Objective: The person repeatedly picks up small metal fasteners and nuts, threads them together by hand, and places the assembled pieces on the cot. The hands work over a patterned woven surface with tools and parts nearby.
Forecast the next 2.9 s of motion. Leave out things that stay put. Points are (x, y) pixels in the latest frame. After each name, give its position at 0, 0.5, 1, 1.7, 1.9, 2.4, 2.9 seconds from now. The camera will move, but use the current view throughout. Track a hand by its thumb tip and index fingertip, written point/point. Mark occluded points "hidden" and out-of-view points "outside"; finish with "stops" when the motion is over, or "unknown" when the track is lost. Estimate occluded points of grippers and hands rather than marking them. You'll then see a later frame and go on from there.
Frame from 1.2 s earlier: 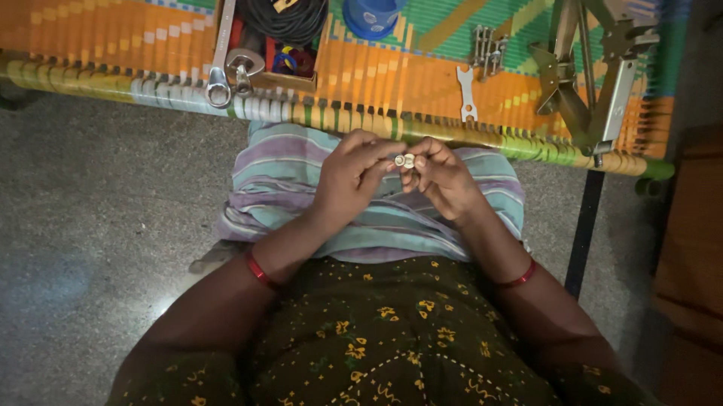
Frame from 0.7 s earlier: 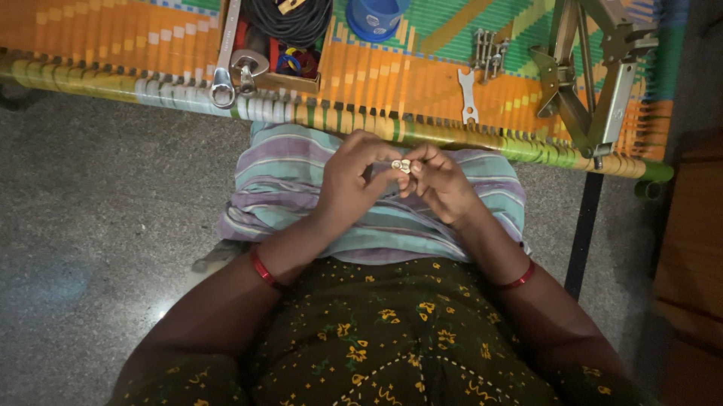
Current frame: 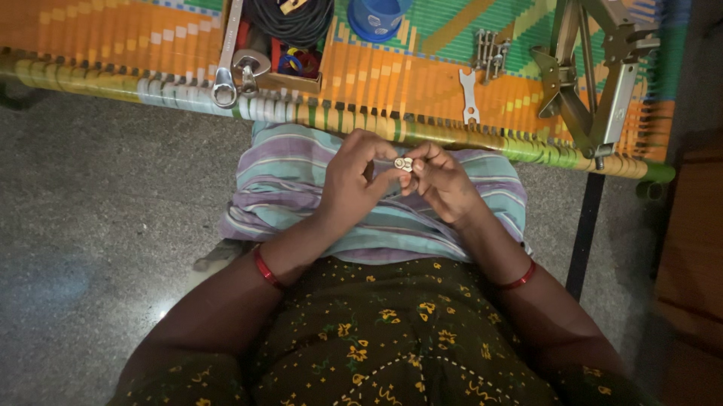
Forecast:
small metal bolt: (398, 164) (395, 163) (387, 162) (391, 169) (391, 170) (375, 157) (382, 165)
small shiny metal nut: (408, 165) (400, 160) (392, 158) (394, 165) (395, 168) (407, 152) (402, 163)
left hand: (406, 171)/(393, 151) (395, 168)/(401, 152) (396, 167)/(387, 158) (392, 171)/(396, 154) (394, 173)/(394, 159) (369, 163)/(379, 133) (385, 169)/(382, 157)
right hand: (417, 162)/(410, 159) (410, 163)/(401, 157) (400, 180)/(396, 165) (400, 179)/(397, 172) (400, 180)/(398, 172) (418, 163)/(413, 151) (411, 169)/(406, 156)

